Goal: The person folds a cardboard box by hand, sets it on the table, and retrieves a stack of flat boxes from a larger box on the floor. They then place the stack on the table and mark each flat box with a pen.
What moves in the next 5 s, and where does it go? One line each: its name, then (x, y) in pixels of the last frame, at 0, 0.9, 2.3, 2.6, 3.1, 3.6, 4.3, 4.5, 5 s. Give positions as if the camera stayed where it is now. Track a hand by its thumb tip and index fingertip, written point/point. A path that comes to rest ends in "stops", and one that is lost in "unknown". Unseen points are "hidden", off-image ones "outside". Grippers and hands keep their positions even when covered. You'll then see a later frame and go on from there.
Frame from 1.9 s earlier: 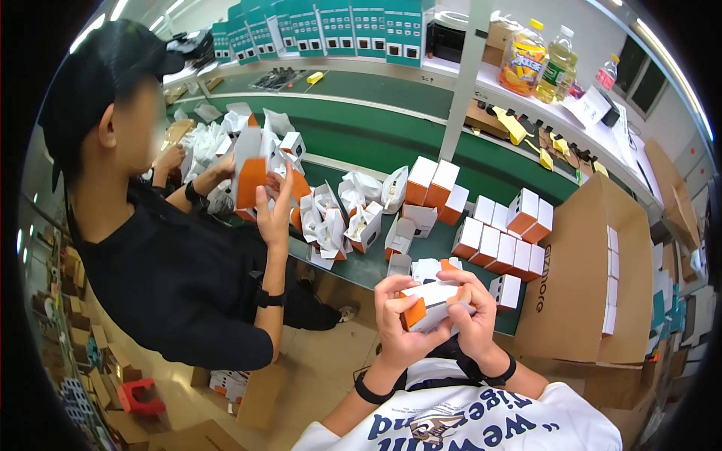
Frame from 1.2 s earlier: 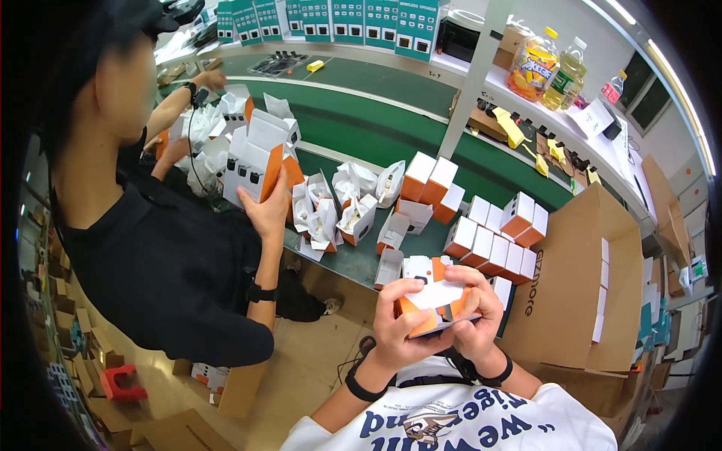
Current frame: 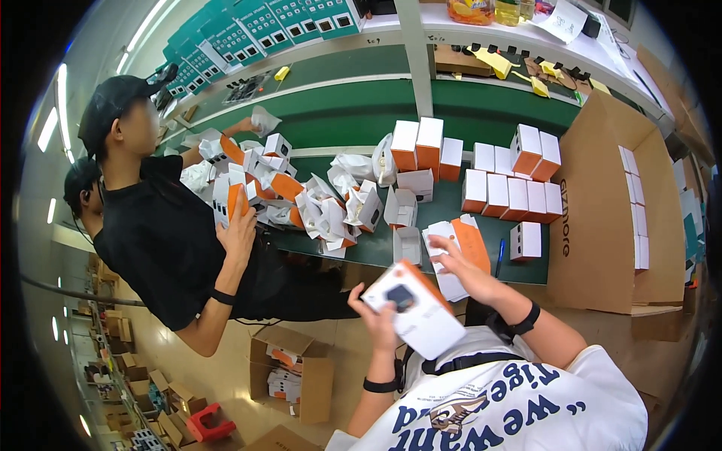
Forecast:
white and orange product box: (413, 309) (375, 248) stops
white and orange product box: (457, 257) (463, 258) (428, 306) (425, 311) (433, 319) (441, 311) (439, 313) (436, 319) (422, 308)
left hand: (389, 304)/(363, 283) (369, 275)/(377, 282) (458, 310)/(412, 303) (462, 306)/(401, 295) (471, 307)/(418, 299) (478, 311)/(439, 294) (477, 302)/(443, 302) (476, 313)/(428, 313) (464, 307)/(416, 294)
right hand: (442, 256)/(431, 239) (466, 237)/(477, 222) (445, 307)/(463, 268) (441, 306)/(459, 295) (456, 314)/(488, 301) (466, 319)/(490, 301) (462, 306)/(483, 294) (458, 294)/(464, 248) (466, 291)/(446, 239)

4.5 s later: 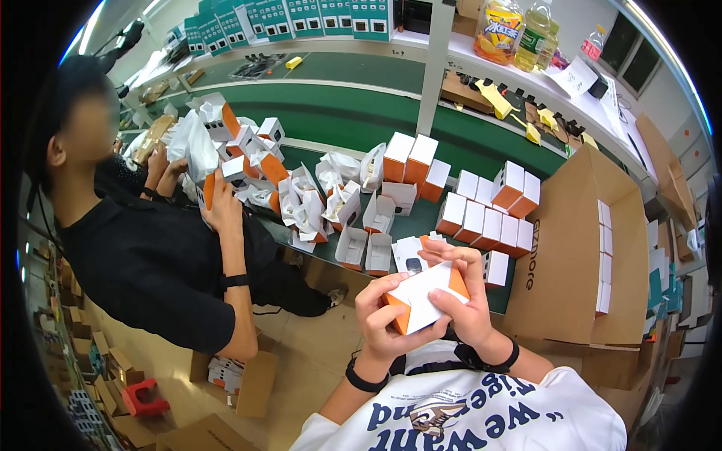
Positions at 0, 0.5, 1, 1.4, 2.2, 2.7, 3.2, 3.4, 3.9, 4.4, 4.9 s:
white and orange product box: (426, 299) (410, 296) (370, 207) (315, 246) (338, 231) (209, 202) stops
white and orange product box: (415, 254) (415, 254) (415, 254) (415, 254) (415, 249) (472, 183) (506, 164) (470, 190) (251, 352) (216, 390) (241, 391)
left hand: (447, 316)/(403, 307) (434, 310)/(392, 288) (370, 297)/(389, 295) (310, 274)/(325, 267) (331, 268)/(347, 267) (312, 290)/(323, 294) (409, 275)/(399, 255) (420, 285)/(393, 247) (403, 300)/(363, 278) (388, 295)/(359, 302) (403, 294)/(368, 298)
right hand: (432, 295)/(445, 252) (442, 292)/(430, 242) (412, 275)/(402, 282) (418, 284)/(435, 257) (430, 265)/(440, 247) (462, 257)/(474, 223) (430, 274)/(446, 234) (425, 288)/(448, 249) (401, 306)/(410, 270) (394, 303)/(412, 266) (427, 281)/(411, 264)

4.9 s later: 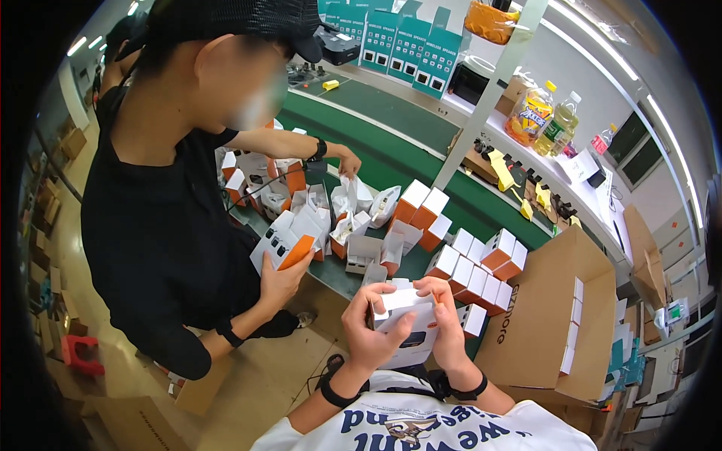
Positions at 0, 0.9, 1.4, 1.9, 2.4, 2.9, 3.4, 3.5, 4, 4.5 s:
white and orange product box: (405, 322) (399, 320) (396, 313) (408, 313) (419, 311) (419, 319) (410, 313) (396, 321) (323, 275) (335, 272)
left hand: (413, 314)/(380, 313) (413, 333)/(365, 307) (400, 338)/(380, 312) (386, 321)/(378, 316) (414, 346)/(389, 317) (419, 344)/(393, 330) (402, 341)/(366, 307) (376, 342)/(351, 307) (307, 287)/(322, 288) (314, 302)/(318, 307)
right hand: (436, 307)/(422, 292) (406, 337)/(421, 317) (424, 334)/(427, 331) (432, 357)/(427, 344) (437, 332)/(435, 333) (413, 321)/(430, 291) (429, 320)/(426, 277) (426, 311)/(416, 277) (394, 321)/(412, 303) (397, 308)/(410, 292)

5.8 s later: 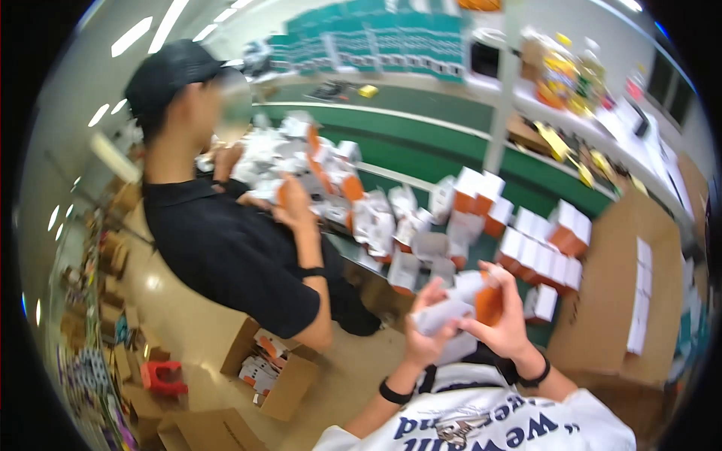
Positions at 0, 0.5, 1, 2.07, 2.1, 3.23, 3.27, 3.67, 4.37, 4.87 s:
white and orange product box: (457, 310) (468, 328) (451, 339) (467, 330) (464, 328) (491, 312) (491, 311) (484, 308) (425, 315) (402, 280)
white and orange product box: hidden hidden hidden hidden hidden (489, 283) (489, 283) (489, 283) (489, 283) (482, 300)
left hand: (457, 322)/(436, 283) (477, 319)/(446, 282) (478, 315)/(457, 295) (487, 314)/(465, 303) (489, 318)/(466, 306) (481, 342)/(453, 331) (481, 343)/(454, 332) (479, 332)/(456, 325) (398, 308)/(404, 302) (387, 288)/(404, 293)
right hand: (461, 324)/(487, 279) (477, 297)/(493, 265) (478, 303)/(487, 297) (483, 302)/(488, 289) (483, 304)/(490, 293) (490, 330)/(491, 293) (489, 330)/(490, 294) (483, 333)/(485, 296) (499, 288)/(502, 280) (476, 310)/(496, 284)

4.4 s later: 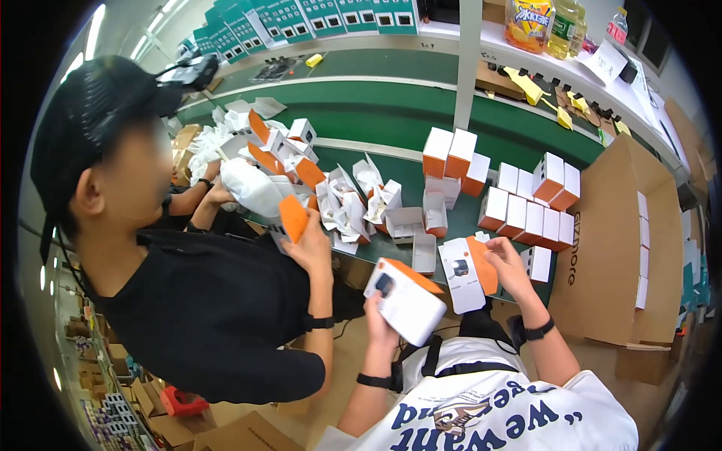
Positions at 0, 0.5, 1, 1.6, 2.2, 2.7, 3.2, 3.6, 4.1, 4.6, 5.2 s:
white and orange product box: (405, 301) (376, 256) (382, 254) stops
white and orange product box: (468, 272) (466, 271) (489, 262) (516, 288) (489, 322) (493, 321) (481, 322) (476, 311) (483, 316) (485, 314) (503, 323)
left hand: (376, 294)/(381, 285) (362, 267)/(382, 268) (429, 281)/(425, 275) (484, 307)/(448, 254) (477, 321)/(438, 290) (483, 321)/(437, 298) (478, 321)/(444, 311) (471, 310)/(434, 308) (476, 319)/(438, 313) (479, 321)/(428, 302) (488, 335)/(449, 303)
right hand: (483, 255)/(485, 244) (461, 273)/(479, 242) (497, 255)/(507, 247) (477, 314)/(504, 277) (471, 320)/(482, 292) (476, 321)/(491, 293) (472, 328)/(491, 305) (472, 317)/(485, 285) (484, 303)/(473, 283) (465, 341)/(470, 310) (495, 339)/(498, 325)

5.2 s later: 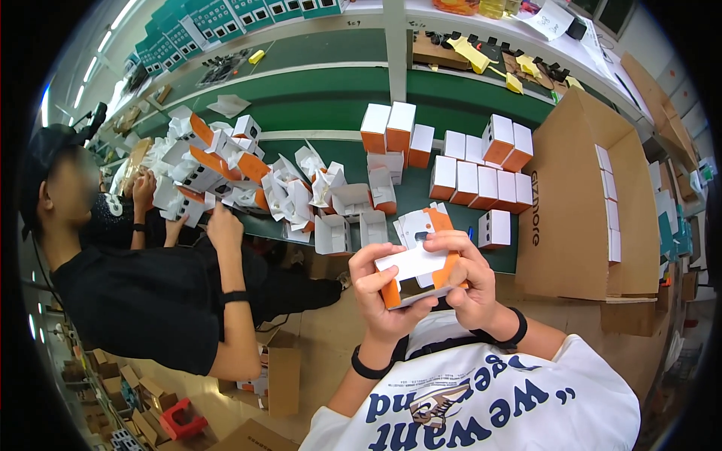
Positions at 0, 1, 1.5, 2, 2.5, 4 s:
white and orange product box: (419, 276) (422, 276) (410, 263) (349, 266) (340, 248) (352, 241)
white and orange product box: (423, 225) (423, 225) (423, 225) (423, 225) (438, 216) hidden
left hand: (441, 302)/(392, 271) (449, 299)/(403, 284) (420, 281)/(376, 261) (333, 267)/(345, 258) (334, 262)/(354, 264) (428, 297)/(387, 288)
right hand: (446, 305)/(452, 290) (433, 266)/(434, 236) (444, 235)/(430, 206) (424, 254)/(434, 215) (432, 234)/(444, 212) (422, 299)/(431, 276)

